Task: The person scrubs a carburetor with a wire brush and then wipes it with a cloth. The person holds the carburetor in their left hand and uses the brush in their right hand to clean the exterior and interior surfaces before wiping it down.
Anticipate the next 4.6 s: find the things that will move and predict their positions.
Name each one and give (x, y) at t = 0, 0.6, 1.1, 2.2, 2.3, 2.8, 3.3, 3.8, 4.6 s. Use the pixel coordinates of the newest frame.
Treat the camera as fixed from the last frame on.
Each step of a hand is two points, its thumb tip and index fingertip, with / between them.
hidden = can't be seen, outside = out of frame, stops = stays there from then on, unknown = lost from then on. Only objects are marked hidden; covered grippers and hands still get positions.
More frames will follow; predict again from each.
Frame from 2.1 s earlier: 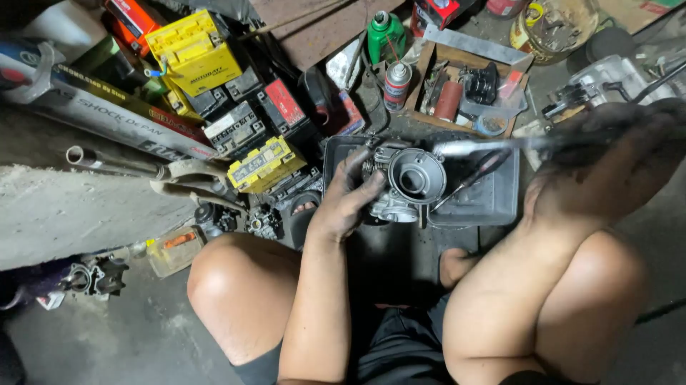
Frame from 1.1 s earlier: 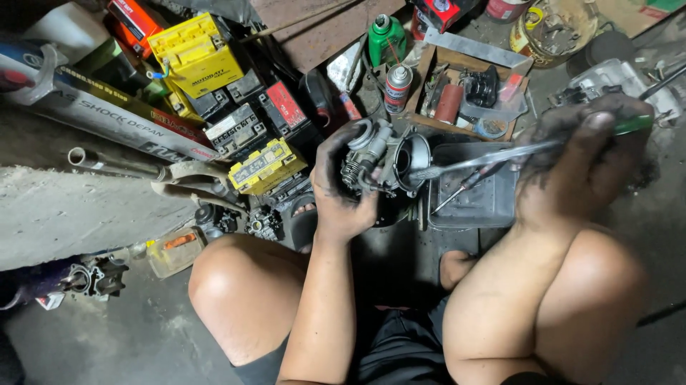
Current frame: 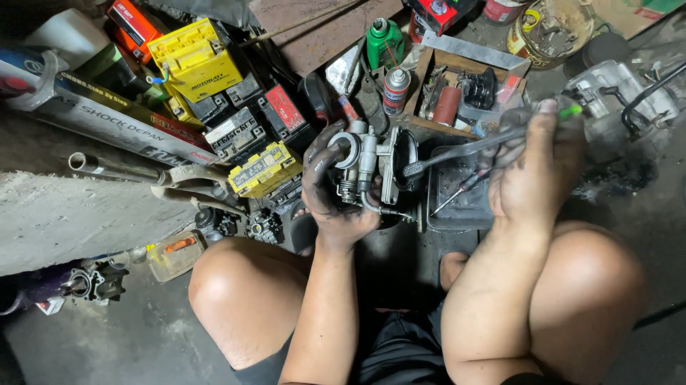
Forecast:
silver metal carburetor: (372, 166) (369, 163) (369, 163) (367, 168) (366, 158) (376, 154) (393, 144) (400, 148) (369, 156)
toothbrush-style brush with green tip: (495, 140) (516, 137) (532, 132) (543, 121) (544, 118) (441, 145) (448, 148) (465, 157) (442, 143)
left hand: (382, 173)/(340, 148) (370, 175)/(332, 149) (357, 184)/(318, 142) (345, 177)/(334, 123) (343, 163)/(341, 129) (346, 136)/(349, 135) (336, 130)/(346, 124) (356, 157)/(325, 128) (330, 142)/(355, 138)
right hand: (551, 110)/(549, 104) (585, 111)/(579, 109) (617, 121)/(609, 119) (629, 123)/(614, 117) (628, 124)/(612, 113) (401, 156)/(410, 139) (413, 158)/(423, 143) (419, 169)/(431, 142) (390, 173)/(409, 116)

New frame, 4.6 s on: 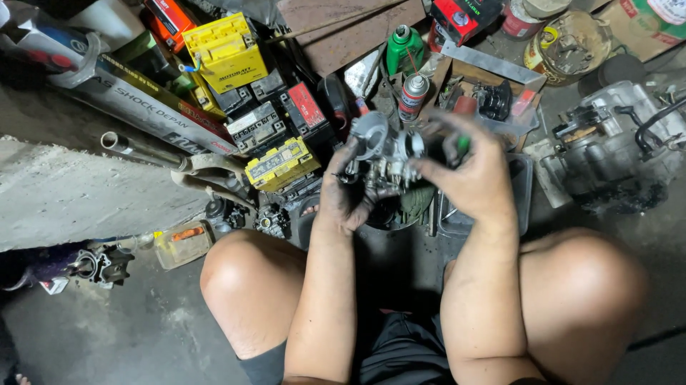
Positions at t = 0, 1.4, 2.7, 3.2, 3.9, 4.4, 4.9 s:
silver metal carburetor: (386, 155) (329, 148) (348, 146) (351, 146) (349, 156) stops
toothbrush-style brush with green tip: (461, 144) (391, 98) (467, 134) (464, 133) (456, 137) (460, 134) (461, 140)
left hand: (350, 139)/(373, 137) (289, 142)/(306, 136) (315, 145)/(334, 134) (319, 145)/(338, 134) (317, 157)/(334, 142) (320, 154)/(336, 139) (328, 158)/(341, 139)
right hand: (408, 170)/(430, 117) (388, 108)/(398, 107) (514, 113)/(506, 113) (505, 113)/(512, 109) (493, 113)/(502, 108) (501, 112)/(506, 106) (498, 114)/(508, 107)

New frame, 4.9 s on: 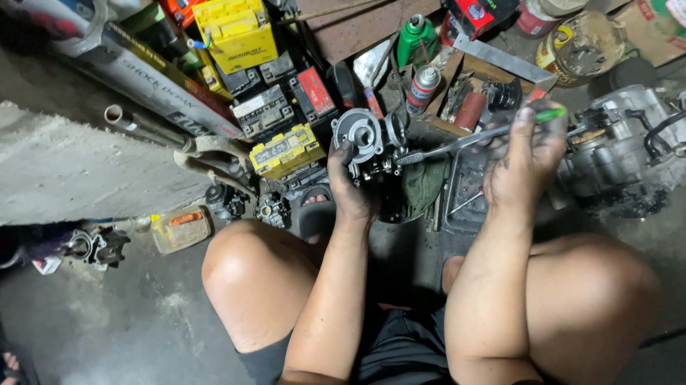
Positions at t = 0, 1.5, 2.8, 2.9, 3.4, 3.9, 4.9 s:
silver metal carburetor: (370, 145) (378, 136) (385, 139) (387, 138) (386, 135) stops
toothbrush-style brush with green tip: (482, 136) (468, 135) (490, 136) (477, 136) (481, 136) (486, 132) (469, 130)
left hand: (344, 147)/(358, 128) (337, 134)/(358, 119) (344, 129)/(374, 114) (344, 134)/(368, 117) (346, 130)/(369, 114) (339, 130)/(364, 113) (338, 130)/(359, 110)
right hand: (525, 110)/(535, 104) (510, 116)/(524, 110) (526, 122)/(543, 125) (508, 122)/(531, 119) (514, 119)/(534, 112) (530, 113)/(545, 111) (512, 115)/(521, 113)

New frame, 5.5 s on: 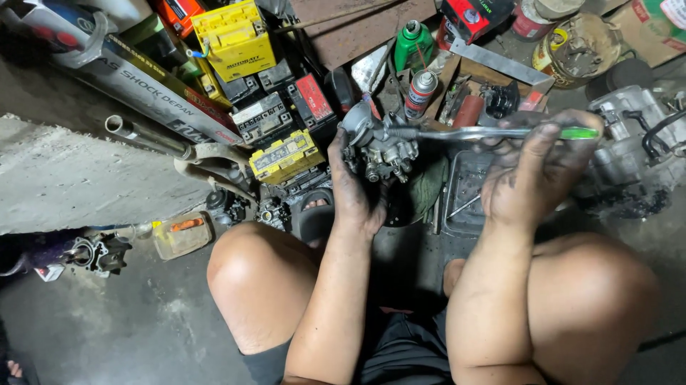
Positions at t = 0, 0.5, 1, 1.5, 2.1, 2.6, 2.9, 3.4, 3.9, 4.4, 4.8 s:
toothbrush-style brush with green tip: (489, 134) (480, 140) (499, 144) (515, 136) (477, 135) (475, 136) (495, 139) (476, 141) (504, 140) (496, 141) (489, 143)
left hand: (336, 121)/(367, 123) (336, 127)/(367, 122) (332, 130)/(364, 118) (329, 130)/(359, 114) (322, 132)/(354, 114) (335, 135)/(358, 121) (330, 140)/(353, 125) (334, 143)/(362, 126) (331, 140)/(356, 125) (336, 139)/(363, 125) (337, 137)/(364, 123)
right hand: (552, 127)/(561, 121) (530, 128)/(544, 124) (553, 131)/(563, 126) (569, 131)/(574, 125) (534, 116)/(544, 110) (524, 113)/(532, 110) (548, 119)/(560, 115) (526, 116)/(531, 117) (558, 126)/(566, 123) (552, 122)/(557, 120) (542, 123)/(550, 121)

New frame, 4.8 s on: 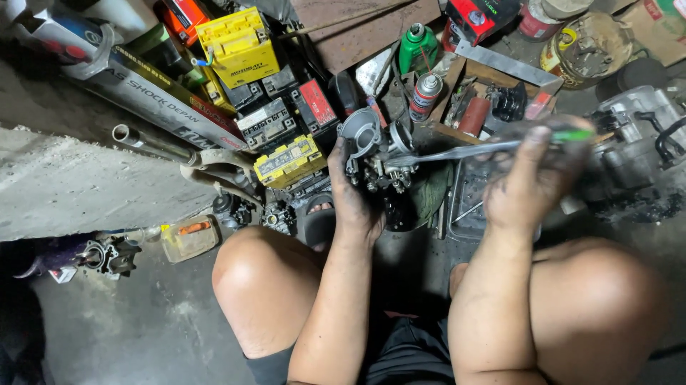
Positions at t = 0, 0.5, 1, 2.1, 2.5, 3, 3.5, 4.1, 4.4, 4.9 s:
silver metal carburetor: (377, 150) (381, 154) (381, 153) (387, 153) (387, 154) (390, 151) (396, 154) (402, 154) (405, 153) (417, 152)
toothbrush-style brush with green tip: (489, 149) (486, 147) (485, 137) (481, 140) (479, 141) (495, 142) (505, 144) (497, 144) (501, 141) (492, 144)
left hand: (339, 143)/(366, 129) (339, 139)/(372, 128) (345, 131)/(381, 123) (350, 139)/(378, 133) (350, 140)/(378, 134) (355, 141)/(375, 122) (360, 139)/(384, 126) (366, 144)/(395, 136) (369, 139)/(396, 137) (377, 146)/(399, 139)
right hand: (542, 128)/(551, 126) (535, 125)/(543, 121) (542, 117)/(555, 102) (523, 123)/(533, 107) (522, 122)/(533, 106) (541, 123)/(545, 113) (556, 126)/(562, 114) (541, 123)/(550, 111) (551, 125)/(555, 112) (542, 123)/(547, 116)

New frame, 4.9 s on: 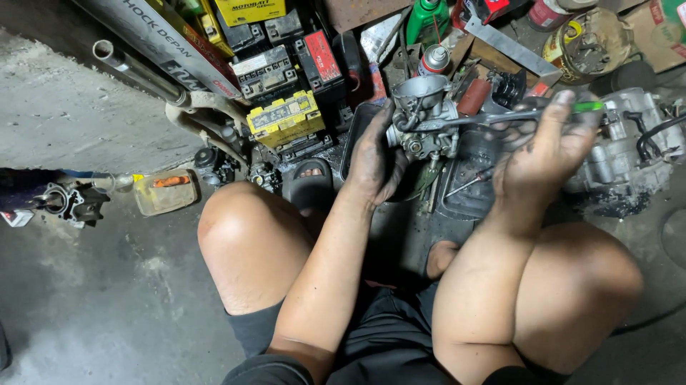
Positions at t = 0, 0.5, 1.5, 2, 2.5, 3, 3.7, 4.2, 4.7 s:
silver metal carburetor: (426, 120) (430, 125) (425, 122) (423, 121) (427, 127) (426, 132) (428, 138) (430, 144) (426, 146)
toothbrush-style brush with green tip: (508, 117) (521, 114) (553, 121) (525, 124) (520, 126) (515, 129) (526, 126) stops
left hand: (385, 108)/(407, 104) (388, 113)/(408, 114) (390, 108)/(407, 104) (396, 108)/(401, 109) (409, 113)/(403, 118) (416, 117)/(389, 123) (399, 110)/(413, 118) (401, 113)/(426, 120) (398, 115)/(414, 126)
right hand: (566, 98)/(571, 91) (577, 98)/(590, 84) (630, 114)/(631, 96) (591, 104)/(595, 92) (580, 100)/(579, 90) (570, 100)/(567, 94) (587, 99)/(579, 98) (596, 104)/(583, 94) (579, 101)/(574, 95)

